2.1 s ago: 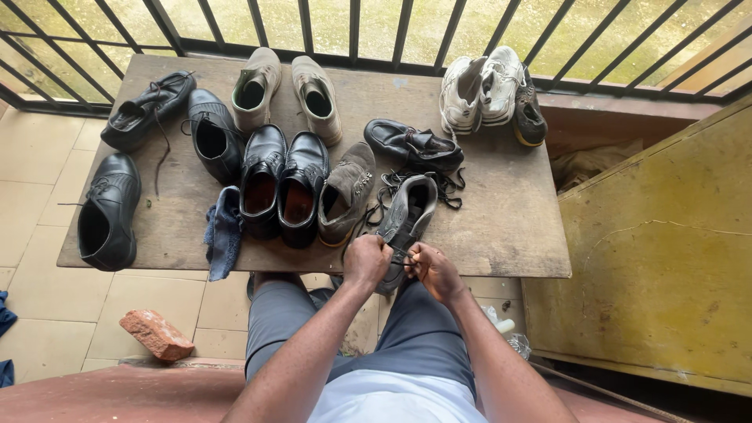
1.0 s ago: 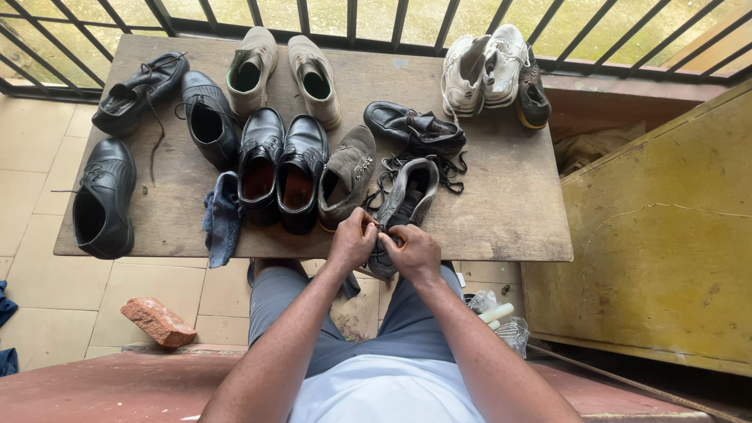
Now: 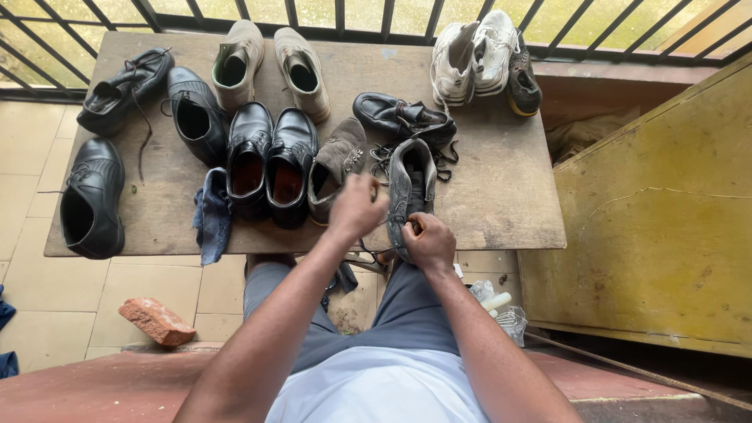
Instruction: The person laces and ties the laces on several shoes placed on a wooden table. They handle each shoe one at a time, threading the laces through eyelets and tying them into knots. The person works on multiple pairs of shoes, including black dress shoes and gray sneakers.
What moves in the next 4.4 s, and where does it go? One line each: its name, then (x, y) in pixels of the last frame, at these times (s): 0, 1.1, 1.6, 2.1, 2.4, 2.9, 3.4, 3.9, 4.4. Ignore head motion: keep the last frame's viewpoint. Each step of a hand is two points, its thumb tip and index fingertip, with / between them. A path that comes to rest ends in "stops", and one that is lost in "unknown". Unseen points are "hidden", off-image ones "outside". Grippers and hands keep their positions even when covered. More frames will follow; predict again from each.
gray sneaker: (411, 194) (401, 193) (396, 199) (396, 198) (395, 196) (396, 191) (397, 191) (397, 188) (407, 189)
dark sneaker shoelace: (374, 241) (367, 203) (368, 205) (379, 209) (384, 206) (380, 224) (380, 223) (377, 218) (362, 200)
left hand: (381, 196)/(372, 186) (354, 189)/(348, 193) (351, 188)/(345, 190) (346, 184)/(349, 187) (375, 208)/(366, 191) (372, 211)/(372, 208) (380, 212)/(375, 209) (378, 210)/(374, 206) (343, 188)/(341, 195)
right hand: (409, 224)/(410, 221) (393, 229)/(404, 224) (395, 239)/(407, 239) (428, 197)/(431, 198) (428, 184)/(427, 171) (382, 232)/(389, 219) (382, 224)/(386, 214) (383, 218)/(388, 219) (408, 218)/(415, 225)

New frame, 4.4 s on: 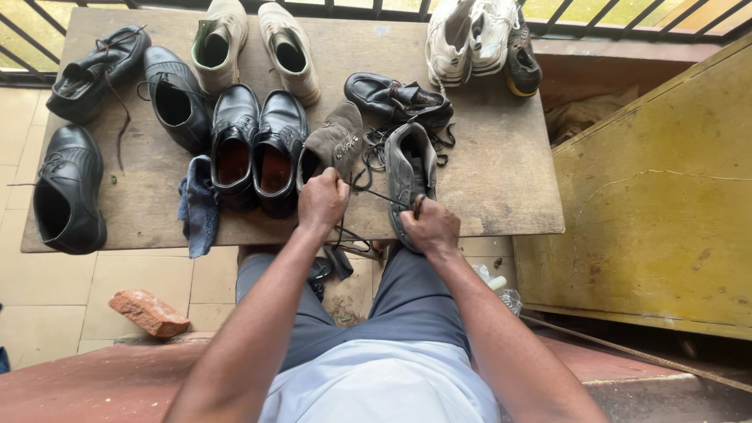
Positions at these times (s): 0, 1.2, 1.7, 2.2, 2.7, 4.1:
dark sneaker shoelace: (364, 192) (344, 219) (369, 226) (360, 216) (359, 226) (355, 177)
left hand: (345, 179)/(343, 185) (407, 205)/(398, 201) (379, 192)/(374, 194) (366, 173)/(365, 173) (341, 238)/(344, 230) (330, 199)/(329, 198)
right hand: (412, 210)/(419, 217) (411, 209)/(417, 204) (411, 206)/(417, 209) (361, 190)/(355, 191) (388, 197)/(382, 189) (400, 170)/(408, 162)

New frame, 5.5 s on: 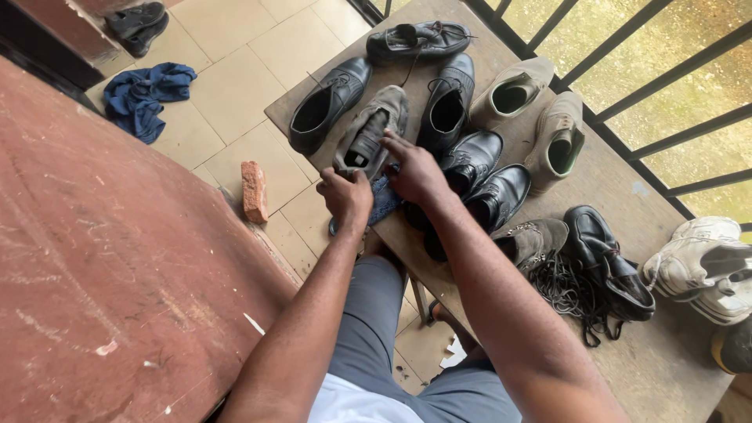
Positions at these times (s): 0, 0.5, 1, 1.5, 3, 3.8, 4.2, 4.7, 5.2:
black cap-toe dress shoe: (329, 103) (329, 103) (334, 103) (330, 104) (559, 307) (539, 329) (538, 331) stops
thin black shoelace: (340, 86) (340, 86) (340, 86) (340, 86) (580, 305) (562, 329) (560, 328) (566, 340) (572, 330)
left hand: (355, 169)/(332, 168) (346, 142)/(328, 133) (308, 128)/(287, 134) (296, 135)/(285, 136) (556, 347)/(549, 321) (556, 362)/(557, 332) (557, 350)/(583, 330) (584, 364)/(606, 354) (592, 360)/(597, 358)
right hand: (386, 167)/(381, 136) (385, 176)/(389, 147) (358, 154)/(351, 127) (326, 158)/(315, 133) (587, 379)/(619, 358) (564, 376)/(583, 370) (582, 383)/(591, 376) (578, 387)/(597, 373) (576, 386)/(589, 372)

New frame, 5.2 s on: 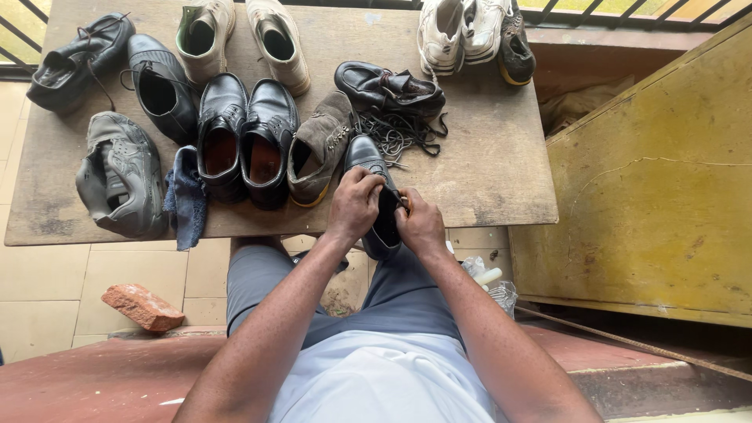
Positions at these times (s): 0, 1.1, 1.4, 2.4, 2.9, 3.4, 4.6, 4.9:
left hand: (378, 185)/(381, 181) (368, 204)/(358, 191) (363, 206)/(358, 194) (362, 207)/(356, 198) (363, 208)/(356, 200) (364, 198)/(361, 195) (351, 160)/(354, 156) (394, 169)/(400, 147)
right hand: (399, 210)/(399, 192) (386, 201)/(392, 181) (369, 200)/(367, 192) (390, 187)/(386, 185) (393, 193)/(394, 187) (391, 196)/(393, 189) stops

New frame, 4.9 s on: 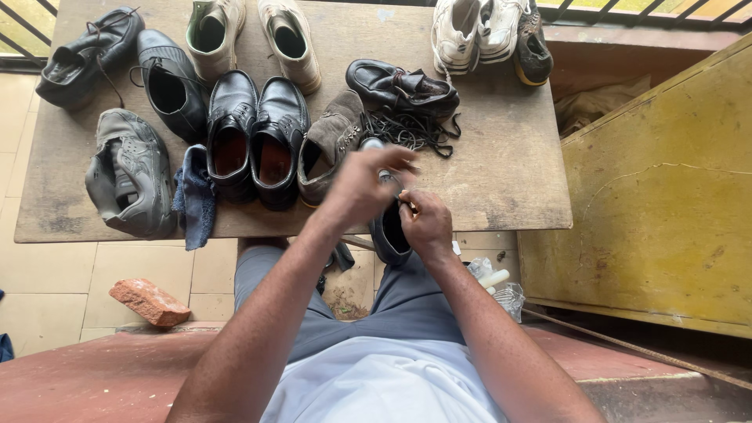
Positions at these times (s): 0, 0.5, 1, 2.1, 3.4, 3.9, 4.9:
thin black shoelace: (391, 180) (385, 179) (406, 179) (405, 180) (388, 187) (380, 182) (382, 187)
left hand: (409, 175)/(415, 153) (387, 202)/(378, 184) (398, 190)/(396, 176) (395, 187)/(392, 179) (371, 179)/(369, 183) (344, 183)/(329, 178) (371, 170)/(363, 171)
right hand: (403, 205)/(407, 198) (398, 195)/(402, 191) (414, 187)/(411, 189) (407, 189)/(407, 189) (403, 194)/(406, 198) (402, 196)/(404, 200) (393, 203)/(391, 199)

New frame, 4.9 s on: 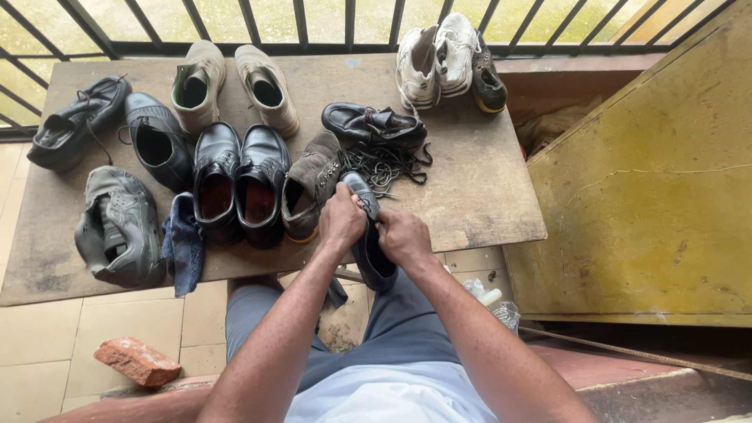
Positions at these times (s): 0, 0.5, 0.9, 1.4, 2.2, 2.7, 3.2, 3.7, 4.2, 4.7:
thin black shoelace: (367, 209) (375, 197) (376, 198) (369, 212) (380, 206) (382, 204) (409, 199) (416, 200) stops
left hand: (355, 195)/(348, 197) (368, 193)/(361, 178) (373, 194)/(366, 188) (373, 233)/(363, 215) (374, 235)/(363, 215) (373, 234)/(365, 218) (371, 230)/(362, 216) (376, 228)/(363, 211) (370, 226)/(371, 209) (377, 214)/(374, 212)
right hand: (378, 223)/(377, 220) (372, 225)/(377, 217) (366, 208)/(364, 206) (372, 207)/(368, 212) (399, 196)/(400, 196) (403, 188)/(395, 196) (437, 174)/(447, 190) (379, 230)/(382, 211) (386, 214)/(387, 215) (388, 215)/(392, 216)

